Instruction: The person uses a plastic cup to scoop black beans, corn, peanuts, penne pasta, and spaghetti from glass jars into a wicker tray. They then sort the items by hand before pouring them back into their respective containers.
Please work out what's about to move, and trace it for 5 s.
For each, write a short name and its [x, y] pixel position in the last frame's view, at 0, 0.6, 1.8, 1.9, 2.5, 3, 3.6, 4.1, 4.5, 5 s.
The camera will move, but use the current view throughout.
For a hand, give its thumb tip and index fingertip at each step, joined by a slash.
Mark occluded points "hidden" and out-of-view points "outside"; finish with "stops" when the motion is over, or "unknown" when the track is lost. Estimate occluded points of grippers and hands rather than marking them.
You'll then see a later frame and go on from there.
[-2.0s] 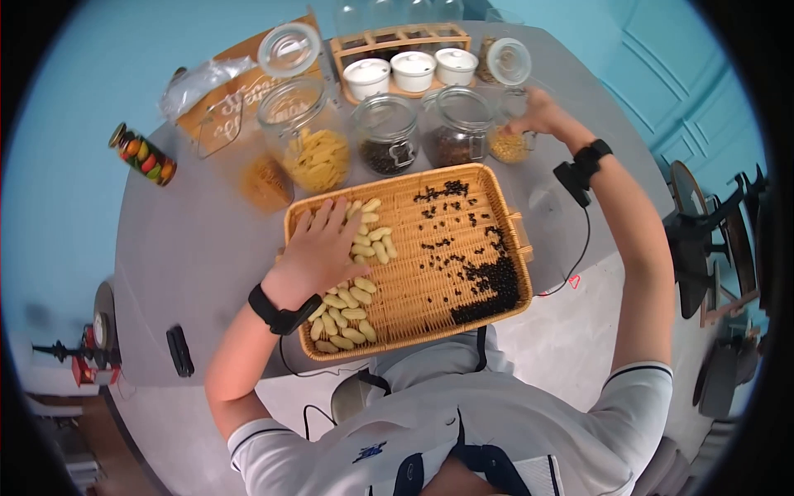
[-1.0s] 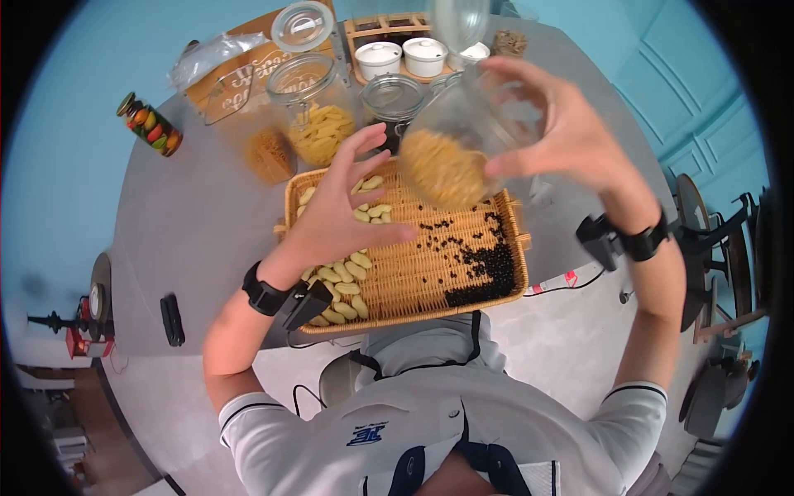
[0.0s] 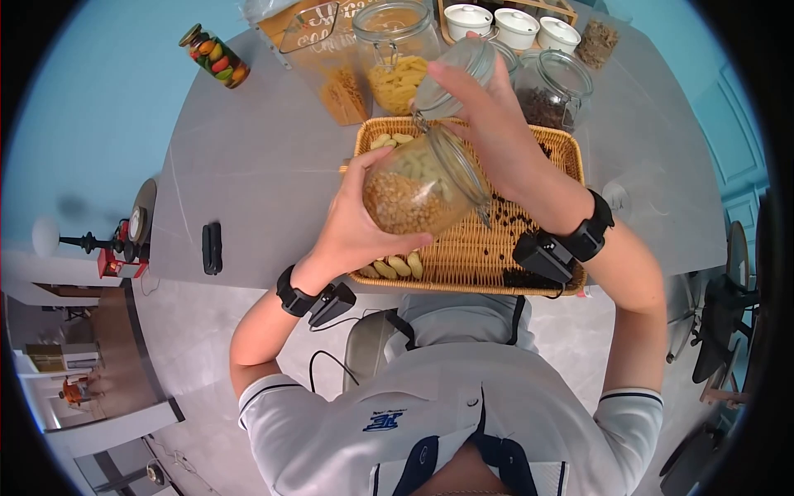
glass clip-top jar with hinged lid: [422, 184] [416, 188] [416, 216] [416, 217] [426, 215] [420, 214] [403, 224] [407, 216] [412, 205] [418, 174]
left hand: [429, 240]/[388, 147] [421, 232]/[374, 156] [415, 260]/[400, 176] [415, 261]/[401, 177] [427, 259]/[409, 168] [424, 260]/[397, 166] [401, 266]/[386, 168] [385, 249]/[387, 163] [362, 232]/[389, 158] [344, 222]/[389, 121]
right hand: [434, 69]/[451, 48] [481, 88]/[472, 86] [484, 128]/[465, 132] [484, 130]/[464, 134] [490, 132]/[467, 140] [485, 132]/[454, 145] [491, 133]/[456, 147] [487, 103]/[483, 113] [459, 84]/[478, 92] [446, 30]/[462, 22]

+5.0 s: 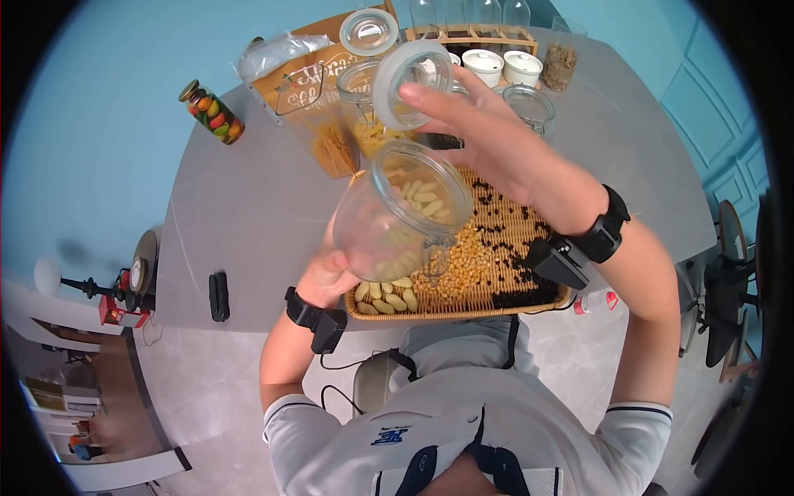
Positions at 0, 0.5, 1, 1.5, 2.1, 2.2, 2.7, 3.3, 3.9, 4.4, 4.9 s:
glass clip-top jar with hinged lid: [399, 213] [449, 185] [624, 105] [592, 129] [579, 131] stops
clear plastic cup: [602, 201] [602, 201] [602, 201] [602, 201] [602, 201] [602, 201] [602, 201] [602, 201] [609, 202] [534, 177] [433, 174]
left hand: [343, 256]/[375, 171] [420, 233]/[414, 148] [396, 227]/[406, 178] [352, 215]/[340, 191] [352, 218]/[351, 201] [353, 216]/[352, 199] [344, 212]/[335, 182] [393, 282]/[405, 256] [378, 279]/[388, 237] [462, 251]/[449, 151] [428, 214]/[422, 130]
right hand: [404, 98]/[425, 78] [455, 195]/[461, 117] [617, 104]/[626, 59] [592, 136]/[601, 95] [575, 133]/[586, 94] [572, 132]/[581, 91] [572, 134]/[579, 90] [617, 215]/[625, 160] [607, 206]/[630, 163] [536, 219]/[525, 112] [502, 192]/[495, 170]

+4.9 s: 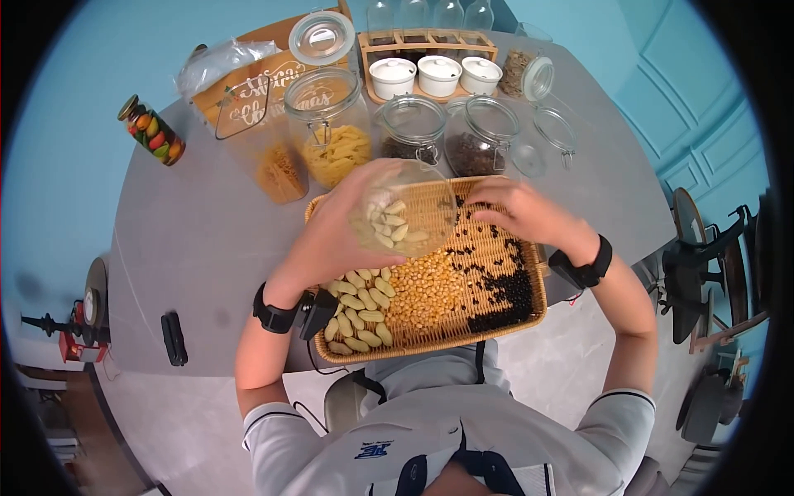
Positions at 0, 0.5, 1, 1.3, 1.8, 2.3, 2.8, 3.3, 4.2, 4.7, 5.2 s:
clear plastic cup: [406, 208] [439, 231] [445, 224] [444, 221] [439, 218] [435, 207] [442, 211] [438, 214] [406, 185] [418, 200] [419, 207]
left hand: [404, 256]/[396, 162] [420, 260]/[445, 176] [428, 261]/[450, 175] [428, 259]/[448, 172] [427, 265]/[439, 175] [422, 253]/[426, 167] [423, 256]/[432, 172] [421, 260]/[428, 176] [391, 239]/[392, 146] [398, 249]/[411, 159] [394, 249]/[413, 165]
right hand: [475, 219]/[466, 195] [475, 252]/[475, 225] [485, 304]/[499, 292] [486, 305]/[504, 301] [493, 212]/[506, 227] [481, 202]/[486, 215] [495, 174]/[501, 190] [426, 227]/[413, 230] [468, 220]/[442, 212] [493, 218]/[479, 209] [495, 225]/[488, 216]

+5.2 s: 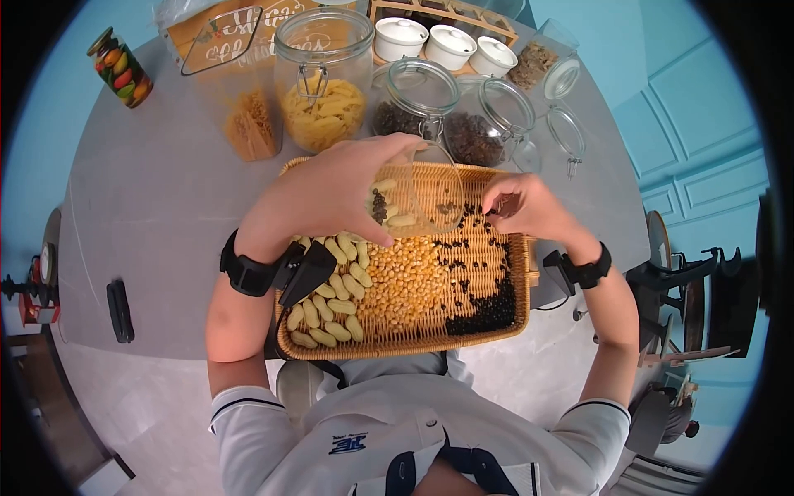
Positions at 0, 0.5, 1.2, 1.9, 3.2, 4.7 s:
clear plastic cup: [417, 191] [417, 200] [412, 197] [412, 197] [409, 201] [415, 208]
left hand: [386, 239]/[425, 142] [389, 243]/[422, 152] [383, 240]/[414, 148] [383, 243]/[416, 147] [381, 245]/[423, 155] [443, 258]/[430, 157]
right hand: [494, 223]/[488, 213] [445, 209]/[433, 196] [491, 224]/[480, 198] [495, 261]/[485, 249] [442, 226]/[438, 213] [483, 317]/[480, 312]

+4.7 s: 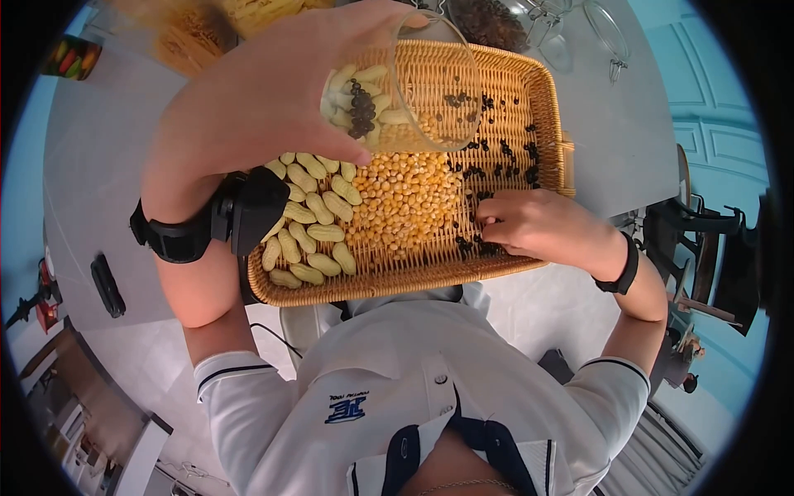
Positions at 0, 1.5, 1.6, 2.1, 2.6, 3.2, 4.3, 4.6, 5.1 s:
clear plastic cup: [407, 89] [415, 84] [414, 81] [405, 62] [394, 63] [422, 70] [450, 96] [441, 83] [423, 77]
rectangular wicker tray: [412, 174] [412, 174] [412, 174] [405, 171] [418, 169] [432, 171] [406, 178] stops
left hand: [457, 171]/[427, 17] [386, 158]/[441, 19] [384, 156]/[440, 16] [357, 150]/outside [347, 173]/outside [373, 173]/outside [402, 184]/[461, 16] [394, 169]/[444, 6] [393, 165]/[434, 1]
right hand: [508, 242]/[504, 236] [446, 127]/[414, 110] [449, 119]/[422, 98] [523, 284]/[568, 155] [519, 277]/[575, 159] [531, 280]/[582, 158] [512, 206]/[503, 194] [555, 114]/[536, 97] [448, 108]/[418, 80]

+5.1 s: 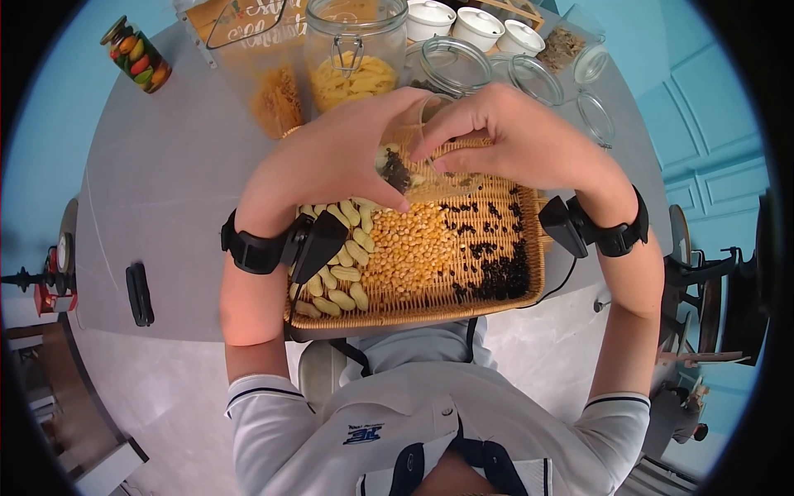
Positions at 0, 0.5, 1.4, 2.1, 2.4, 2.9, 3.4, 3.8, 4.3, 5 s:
clear plastic cup: [424, 151] [414, 140] [420, 143] [429, 156] [430, 161] [429, 157] [436, 130] [475, 138] [566, 55] [565, 45]
left hand: [403, 208]/[433, 101] [382, 191]/[414, 80] [385, 193]/[420, 86] [392, 209]/[432, 97] [394, 215]/[433, 105] [399, 214]/[433, 100] [416, 206]/[419, 78] [463, 187]/[439, 66] [383, 58]/[371, 78] [276, 2]/[273, 115]
right hand: [437, 168]/[421, 152] [489, 154]/[480, 149] [471, 206]/[461, 194] [498, 201]/[492, 191] [519, 169]/[513, 156] [468, 162]/[445, 153] [480, 210]/[518, 64] [464, 193]/[501, 75] [549, 78]/[585, 20] [537, 75]/[543, 5]

